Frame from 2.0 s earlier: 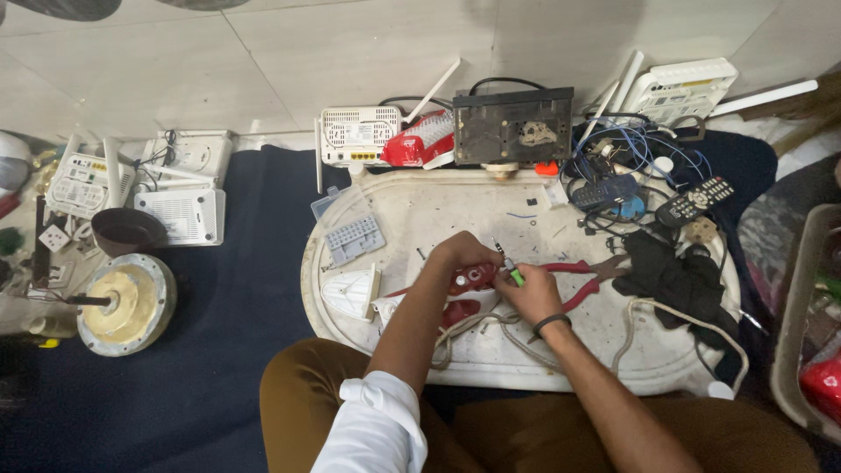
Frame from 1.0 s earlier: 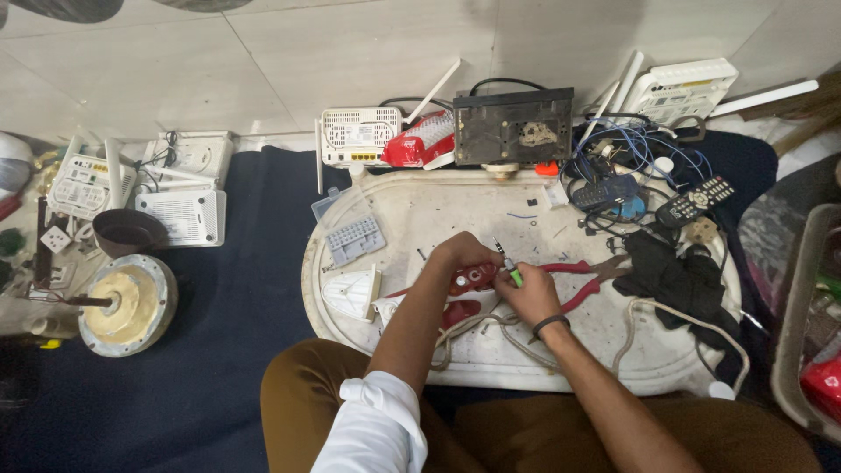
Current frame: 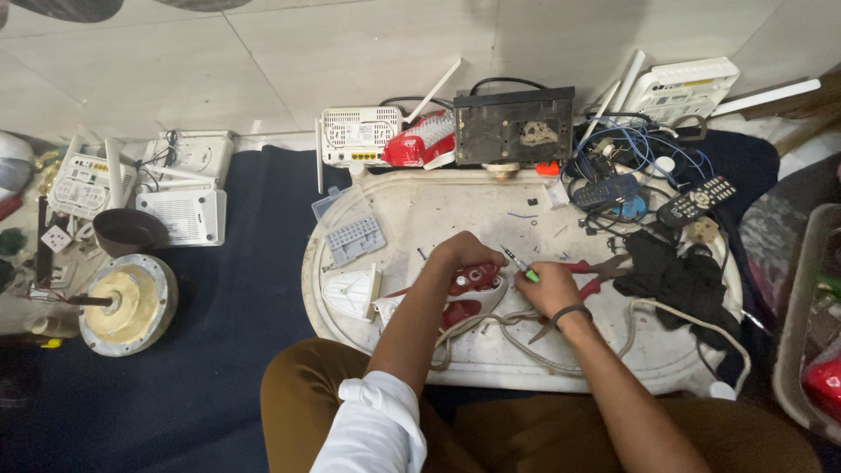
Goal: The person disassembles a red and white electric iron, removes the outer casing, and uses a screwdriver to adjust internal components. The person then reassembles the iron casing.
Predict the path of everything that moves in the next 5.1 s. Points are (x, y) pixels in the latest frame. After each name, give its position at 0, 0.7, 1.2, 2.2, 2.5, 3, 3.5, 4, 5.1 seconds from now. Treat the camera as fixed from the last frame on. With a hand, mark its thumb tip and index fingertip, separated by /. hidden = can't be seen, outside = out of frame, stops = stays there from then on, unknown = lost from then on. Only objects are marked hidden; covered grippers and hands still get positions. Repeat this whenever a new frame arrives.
red and white iron casing: (455, 297) (454, 296) (455, 296) (458, 297) (435, 295) (456, 279) (463, 263) (476, 251) (509, 235)
green-handled screwdriver: (524, 269) (524, 275) (524, 275) (528, 263) (531, 261) (535, 264) (524, 258) (518, 270) (550, 265)
left hand: (504, 264)/(484, 272) (504, 266)/(482, 271) (503, 264)/(483, 271) (504, 254)/(490, 251) (489, 306)/(484, 284) (483, 282)/(466, 251) (483, 250)/(460, 215) (492, 235)/(463, 201) (443, 260)/(453, 256)
right hand: (517, 276)/(526, 282) (517, 284)/(525, 284) (518, 281)/(524, 280) (514, 261)/(511, 268) (517, 266)/(515, 264) (513, 275)/(516, 267) (516, 271)/(513, 262) (507, 271)/(503, 271) (542, 249)/(539, 255)

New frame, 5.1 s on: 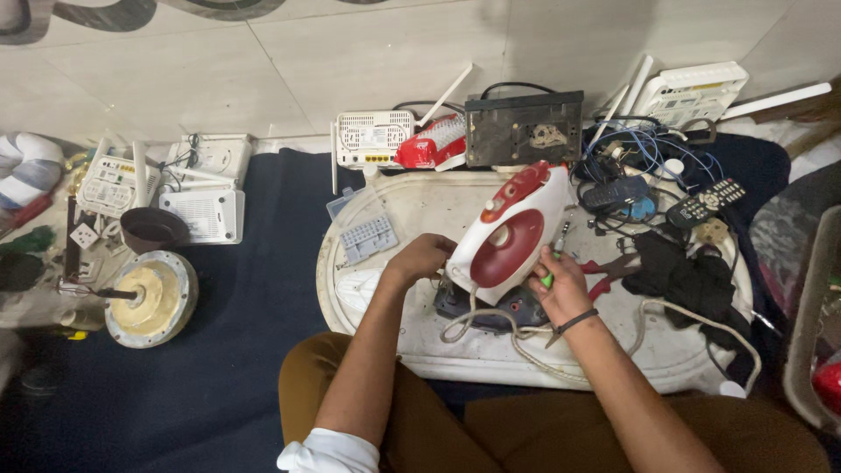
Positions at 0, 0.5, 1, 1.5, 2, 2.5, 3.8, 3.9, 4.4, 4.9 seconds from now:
red and white iron casing: (513, 234) (521, 229) (518, 223) (521, 215) (496, 204) (487, 205) (455, 190) (456, 191) (448, 198) (434, 201)
green-handled screwdriver: (553, 263) (563, 260) (560, 247) (557, 237) (526, 260) (531, 261) (530, 265) (535, 272) (534, 275) (526, 275)
left hand: (448, 258)/(459, 254) (452, 272)/(456, 252) (458, 280)/(473, 239) (480, 291)/(496, 243) (503, 285)/(494, 239) (505, 274)/(494, 233) (478, 236)/(482, 216) (480, 237)/(483, 219) (475, 239)/(476, 224) (451, 242)/(445, 218)
right hand: (545, 248)/(542, 253) (557, 242)/(555, 249) (554, 248)/(552, 238) (527, 256)/(544, 217) (512, 265)/(513, 261) (511, 269)/(520, 258) (527, 261)/(526, 260) (514, 275)/(520, 274) (522, 287)/(528, 280) (516, 291)/(527, 285)

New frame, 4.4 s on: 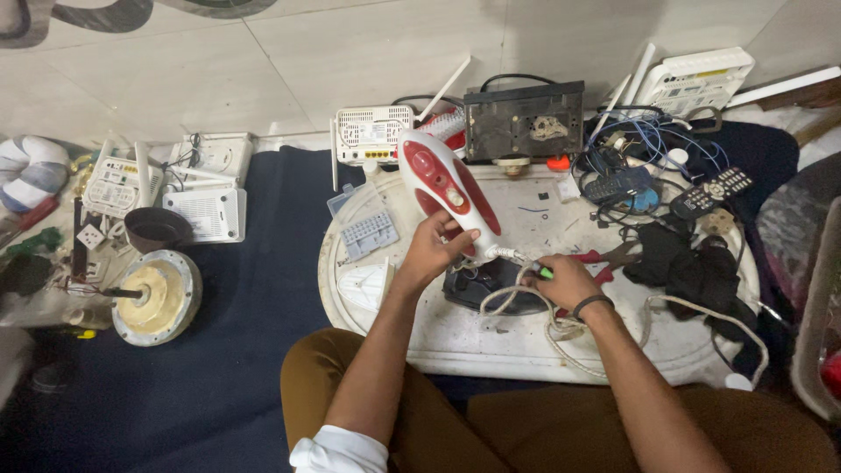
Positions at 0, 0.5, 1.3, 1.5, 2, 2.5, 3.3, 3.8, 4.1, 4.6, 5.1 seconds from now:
red and white iron casing: (448, 192) (435, 195) (430, 206) (428, 204) (433, 193) (430, 203) stops
dark gray iron base plate: (495, 288) (495, 288) (490, 289) (491, 288) (498, 283) (508, 291) (505, 285) (500, 282) (501, 281) (493, 271) (493, 271)
green-handled screwdriver: (536, 268) (528, 268) (525, 275) (528, 276) (533, 273) (539, 266) (527, 260) (539, 250) (543, 249) (563, 252) (593, 249)
beige braided power cord: (562, 352) (564, 352) (559, 358) (559, 359) (556, 358) (569, 335) (571, 337) (578, 316) (579, 318) (587, 318) (592, 330)
left hand: (476, 233)/(477, 217) (452, 236)/(446, 212) (440, 237)/(452, 238) (433, 231)/(459, 240) (448, 224)/(464, 233) (494, 270)/(486, 278) (493, 316)/(516, 266) (510, 275)/(489, 276) (514, 263)/(487, 288) (498, 244)/(512, 289) (501, 255)/(545, 271)
right hand: (524, 281)/(531, 273) (518, 285)/(529, 278) (519, 290)/(527, 281) (522, 289)/(529, 282) (528, 282)/(536, 285) (523, 277)/(532, 266) (520, 265)/(518, 240) (538, 263)/(531, 235) (540, 261)/(532, 237) (561, 263)/(562, 241) (583, 255)/(583, 247)

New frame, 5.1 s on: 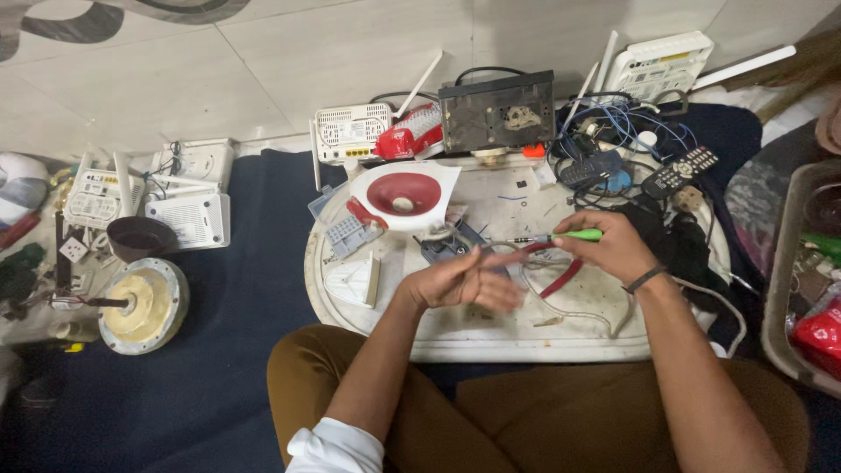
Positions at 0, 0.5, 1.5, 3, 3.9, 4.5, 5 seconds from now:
dark gray iron base plate: (465, 255) (477, 268) (473, 262) (472, 264) (474, 266) stops
green-handled screwdriver: (568, 236) (543, 256) (516, 268) (517, 276) hidden hidden hidden
left hand: (477, 246)/(522, 260) (503, 283)/(514, 267) (506, 287)/(511, 287) (512, 295)/(512, 291) (492, 314)/(507, 283) stops
right hand: (559, 243)/(559, 236) (531, 272)/(536, 261) (503, 283)/(509, 273) (510, 292)/(505, 282) (496, 254)/(502, 283) (499, 252)/(511, 283) (499, 262)/(523, 293)

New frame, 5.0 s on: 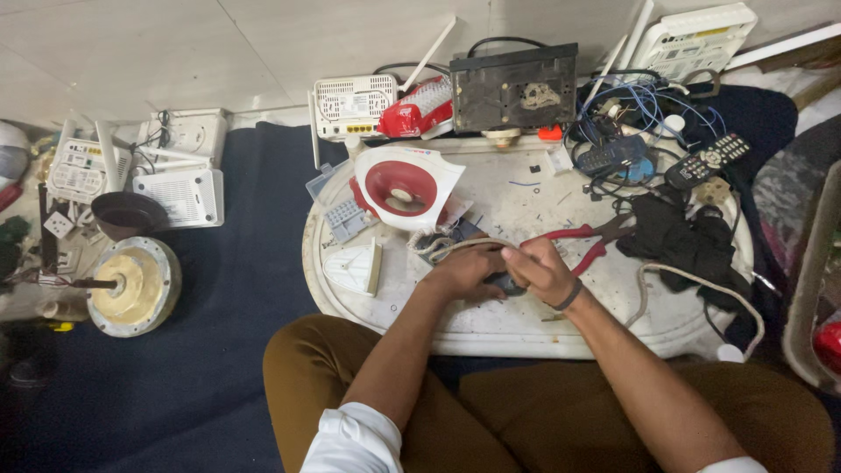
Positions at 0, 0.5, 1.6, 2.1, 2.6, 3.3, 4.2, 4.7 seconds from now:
right hand: (508, 252)/(531, 284) (512, 253)/(510, 261) (536, 242)/(529, 253) (525, 229)/(512, 240) (504, 256)/(526, 279) (513, 235)/(511, 261) (521, 245)/(522, 263) (529, 269)/(536, 267)

